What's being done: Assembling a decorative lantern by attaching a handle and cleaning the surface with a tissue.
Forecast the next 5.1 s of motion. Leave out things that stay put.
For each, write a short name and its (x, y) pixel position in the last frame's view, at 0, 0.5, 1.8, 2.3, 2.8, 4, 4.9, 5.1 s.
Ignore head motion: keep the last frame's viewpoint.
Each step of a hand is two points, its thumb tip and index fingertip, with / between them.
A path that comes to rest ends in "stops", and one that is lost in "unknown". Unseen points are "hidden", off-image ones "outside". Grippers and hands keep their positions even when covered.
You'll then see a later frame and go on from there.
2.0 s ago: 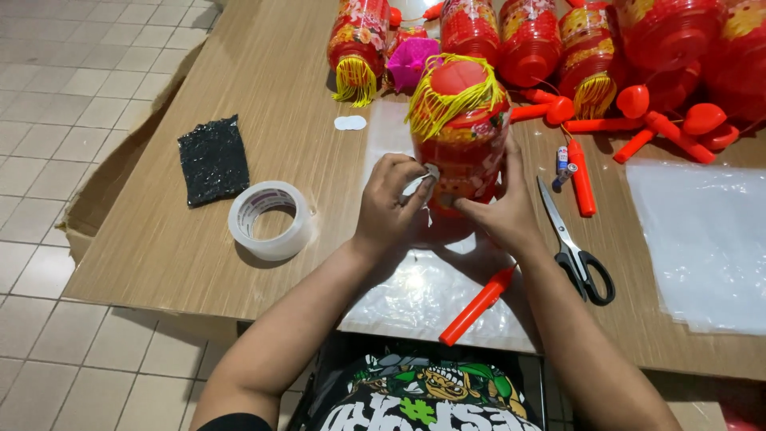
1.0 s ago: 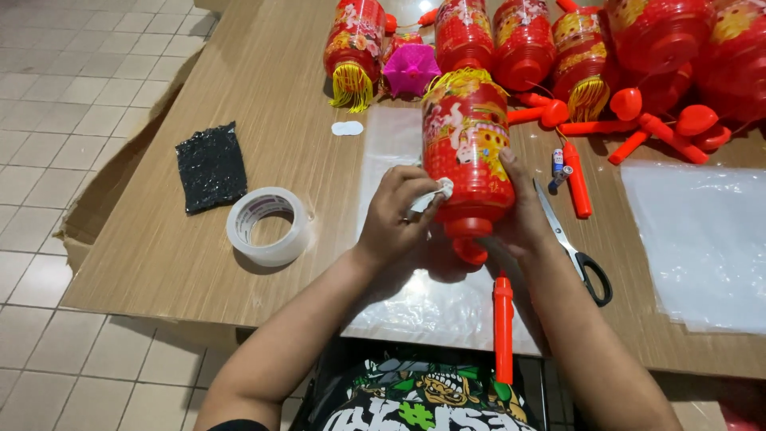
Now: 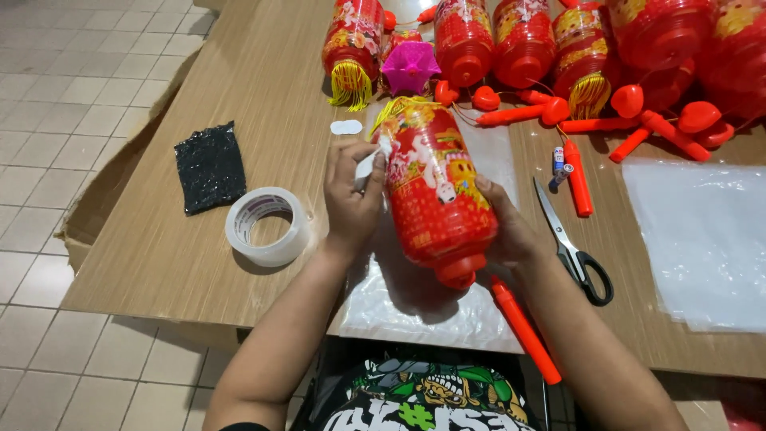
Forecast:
red decorated lantern with yellow tassel and handle: (436, 186) (465, 146) (471, 161) (446, 188) (493, 155) (449, 185) (438, 180) (452, 180)
crumpled white tissue: (373, 159) (414, 180) (436, 202) (388, 166) (444, 207) (387, 159) (391, 161) (408, 173)
left hand: (379, 159)/(376, 150) (418, 184)/(418, 175) (439, 209)/(440, 193) (390, 170)/(393, 159) (445, 215)/(447, 200) (386, 163)/(387, 156) (390, 165)/(392, 160) (409, 178)/(410, 170)
right hand: (477, 165)/(435, 183) (523, 134)/(468, 137) (523, 142)/(466, 147) (492, 153)/(442, 161) (506, 153)/(454, 158) (492, 163)/(444, 173) (485, 166)/(438, 183) (495, 151)/(437, 165)

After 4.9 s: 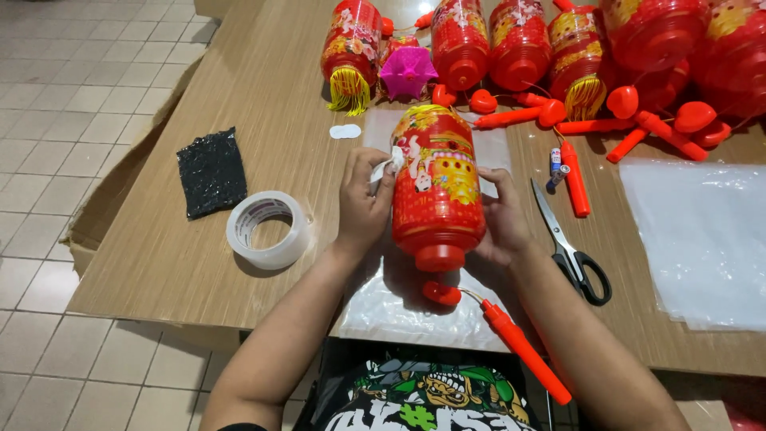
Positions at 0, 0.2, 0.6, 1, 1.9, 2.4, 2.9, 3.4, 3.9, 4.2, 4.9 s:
red decorated lantern with yellow tassel and handle: (436, 182) (449, 182) (455, 177) (456, 187) (493, 165) (459, 199) (458, 189) (474, 172) (441, 201) (476, 168) (459, 176)
crumpled white tissue: (389, 164) (406, 175) (413, 185) (417, 188) (445, 215) (386, 170) (403, 184) (445, 205) (418, 187) (448, 209) (463, 217)
left hand: (388, 168)/(390, 163) (407, 181)/(407, 173) (414, 191)/(415, 180) (416, 194)/(419, 182) (441, 226)/(444, 211) (386, 171)/(390, 170) (404, 187)/(406, 175) (437, 217)/(445, 196) (416, 198)/(422, 177) (433, 217)/(447, 201) (448, 231)/(460, 216)
right hand: (482, 168)/(436, 185) (490, 154)/(434, 168) (509, 158)/(467, 160) (494, 153)/(452, 166) (495, 174)/(445, 169) (501, 171)/(458, 153) (501, 161)/(460, 163) (517, 144)/(472, 144) (464, 160)/(432, 182) (514, 131)/(475, 143) (490, 140)/(455, 154)

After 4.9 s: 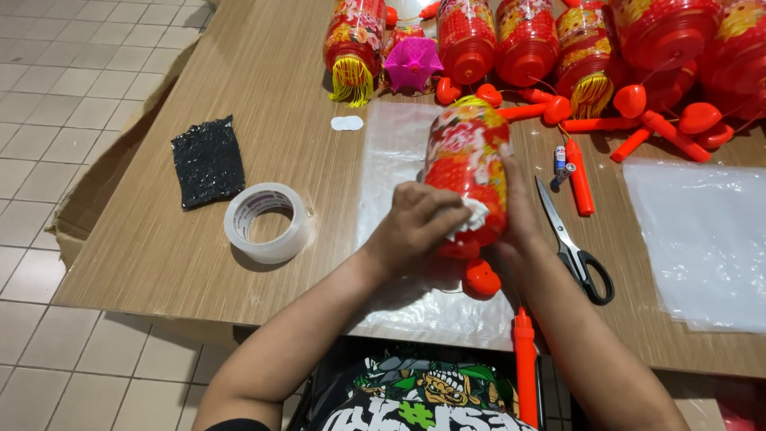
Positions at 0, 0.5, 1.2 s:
red decorated lantern with yellow tassel and handle: (467, 174) (471, 172) (515, 151)
crumpled white tissue: (472, 215) (457, 204) (429, 194)
left hand: (457, 230)/(468, 214) (444, 217)/(457, 203) (437, 200)/(443, 190)
right hand: (502, 137)/(463, 151) (514, 145)/(476, 146) (577, 144)/(536, 122)

